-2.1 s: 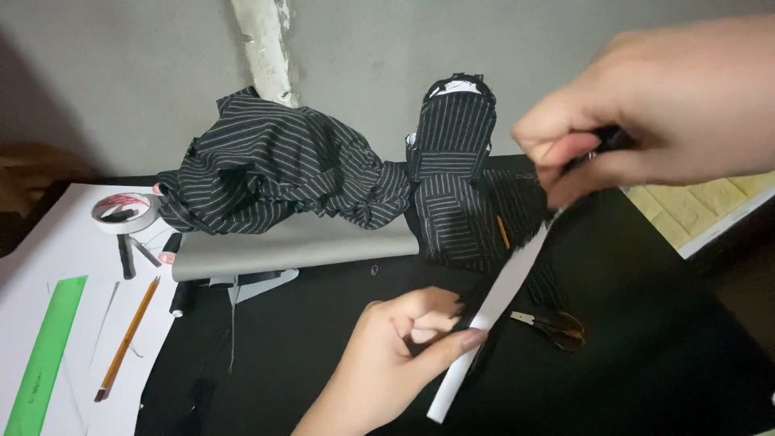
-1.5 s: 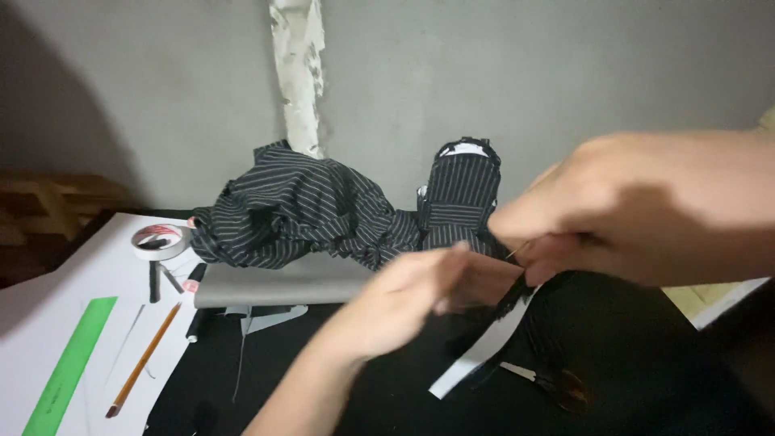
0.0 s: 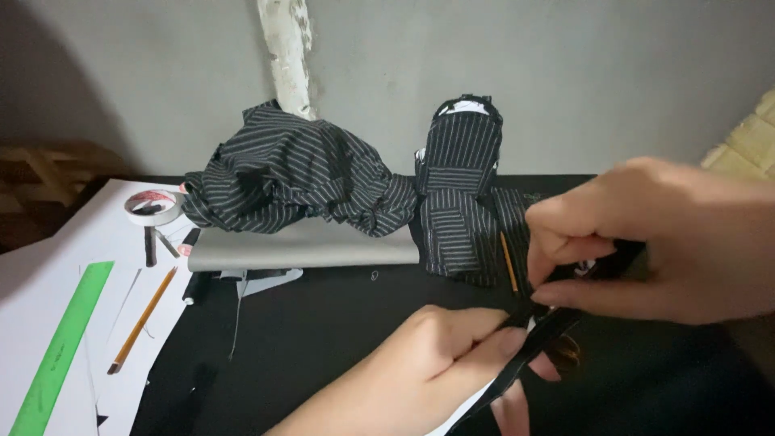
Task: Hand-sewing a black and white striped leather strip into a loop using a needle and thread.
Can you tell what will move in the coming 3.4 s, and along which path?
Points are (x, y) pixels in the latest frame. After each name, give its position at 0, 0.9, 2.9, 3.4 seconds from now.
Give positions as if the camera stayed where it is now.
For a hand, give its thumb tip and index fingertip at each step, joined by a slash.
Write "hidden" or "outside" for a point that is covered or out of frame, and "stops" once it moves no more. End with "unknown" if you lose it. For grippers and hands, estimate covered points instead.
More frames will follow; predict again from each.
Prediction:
black pinstriped strip with white backing: (533, 333) (473, 338) (376, 296) (444, 320)
left hand: (519, 335)/(528, 377) (471, 338)/(480, 336) (414, 286)/(422, 307) (433, 317)/(434, 302)
right hand: (542, 304)/(587, 277) (487, 342)/(523, 338) (601, 321)/(595, 265) (466, 341)/(535, 322)

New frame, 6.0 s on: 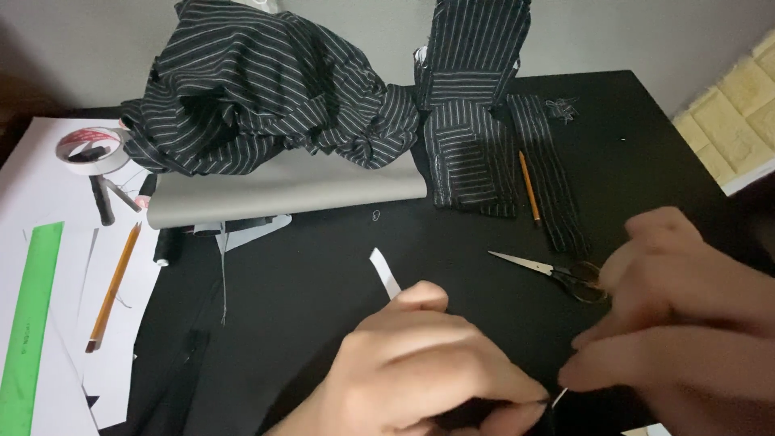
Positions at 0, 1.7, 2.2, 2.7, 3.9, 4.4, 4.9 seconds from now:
black pinstriped strip with white backing: (496, 409) (494, 385) (491, 384) (518, 414) (489, 358) (458, 319) (395, 281)
left hand: (543, 397)/(533, 414) (509, 378)/(536, 397) (515, 380)/(559, 386) (533, 385)/(540, 433) (524, 350)/(512, 354) (481, 307)/(473, 308) (388, 285)/(393, 282)

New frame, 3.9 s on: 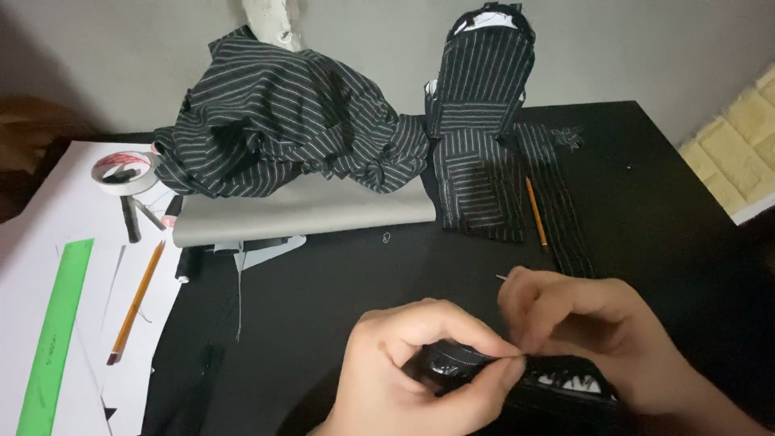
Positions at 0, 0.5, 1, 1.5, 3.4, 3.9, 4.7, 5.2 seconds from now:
black pinstriped strip with white backing: (490, 366) (463, 331) (405, 298) (413, 333) (388, 279) (440, 322) (439, 311) (443, 328)
sewing needle with thread: hidden hidden hidden hidden hidden hidden (606, 300) (502, 314)
left hand: (522, 359)/(511, 361) (484, 320)/(477, 321) (398, 299)/(402, 296) (436, 329)/(431, 329) (414, 276)/(416, 278) (470, 329)/(474, 314) (466, 307)/(464, 309) (476, 321)/(474, 318)
right hand: (525, 348)/(529, 360) (505, 306)/(478, 286) (521, 278)/(492, 293) (461, 273)/(450, 267) (704, 326)/(696, 302) (499, 326)/(491, 315) (570, 325)/(551, 297) (525, 352)/(509, 343)

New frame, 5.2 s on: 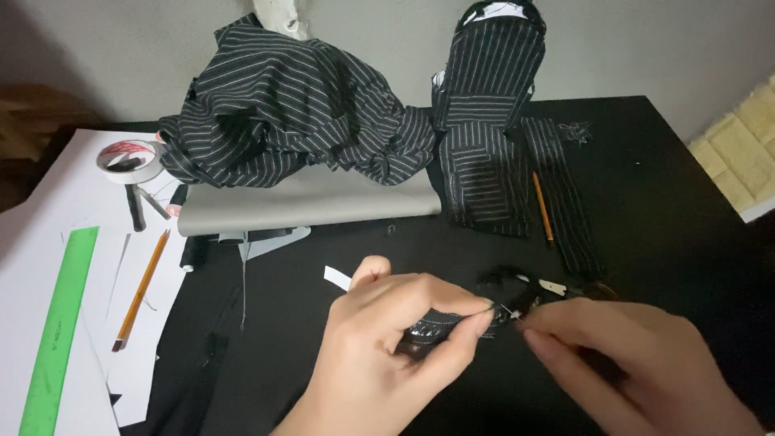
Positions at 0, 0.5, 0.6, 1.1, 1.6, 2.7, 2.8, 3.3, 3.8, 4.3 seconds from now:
black pinstriped strip with white backing: (448, 325) (454, 309) (454, 319) (446, 304) (444, 288) (463, 301) (462, 300) (493, 336) (473, 334) (473, 343)
sewing needle with thread: (507, 311) (500, 291) (499, 284) (488, 267) hidden hidden (525, 295) hidden hidden hidden
left hand: (482, 318)/(480, 315) (485, 307)/(491, 294) (495, 313)/(497, 299) (485, 296)/(488, 293) (478, 291)/(492, 285) (503, 301)/(517, 308) (499, 300)/(517, 303) (522, 329)/(525, 337) (506, 337)/(502, 335) (507, 350)/(503, 349)
right hand: (529, 351)/(514, 340) (516, 327)/(510, 325) (513, 321)/(509, 312) (509, 309)/(506, 319) (515, 269)/(508, 261) (524, 261)/(521, 279) (523, 266)/(509, 278) (654, 178)/(652, 168) (678, 203)/(691, 197) (767, 201)/outside

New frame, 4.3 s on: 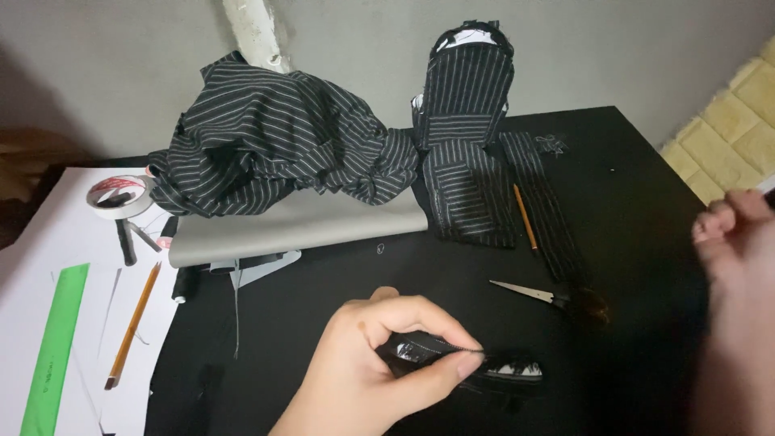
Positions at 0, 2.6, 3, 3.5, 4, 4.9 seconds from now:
black pinstriped strip with white backing: (446, 354) (489, 393) (473, 411) (487, 379) (479, 347) (388, 299)
sewing needle with thread: hidden (546, 398) (541, 414) (518, 385) hidden hidden
left hand: (478, 357)/(472, 357) (457, 372)/(509, 407) (529, 415)/(508, 429) (513, 376)/(499, 378) (502, 350)/(497, 348) (382, 295)/(379, 309)
right hand: (726, 199)/(751, 217) (581, 403)/(537, 376) (540, 352)/(539, 394) (528, 351)/(526, 370) (495, 329)/(508, 325) (470, 340)/(469, 308)

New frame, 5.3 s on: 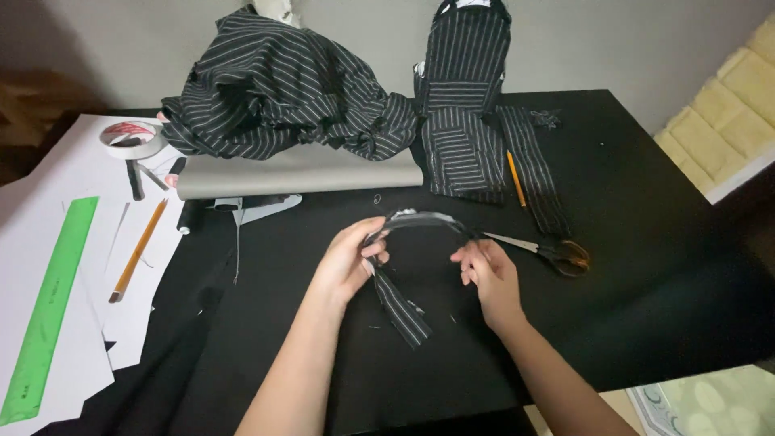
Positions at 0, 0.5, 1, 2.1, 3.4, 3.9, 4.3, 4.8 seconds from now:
black pinstriped strip with white backing: (390, 225) (385, 223) (379, 225) (386, 231) (388, 200) (396, 214) (416, 224) (407, 217)
left hand: (383, 221)/(384, 231) (381, 218)/(378, 225) (376, 218)/(362, 230) (386, 223)/(391, 222) (393, 194)/(391, 197) (412, 211)/(412, 211) (435, 218)/(438, 218) (420, 213)/(425, 212)
right hand: (467, 247)/(466, 261) (490, 240)/(478, 243) (479, 244)/(471, 238) (464, 215)/(465, 209) (587, 163)/(587, 169) (619, 181)/(601, 166) (445, 220)/(446, 224) (490, 185)/(489, 154)

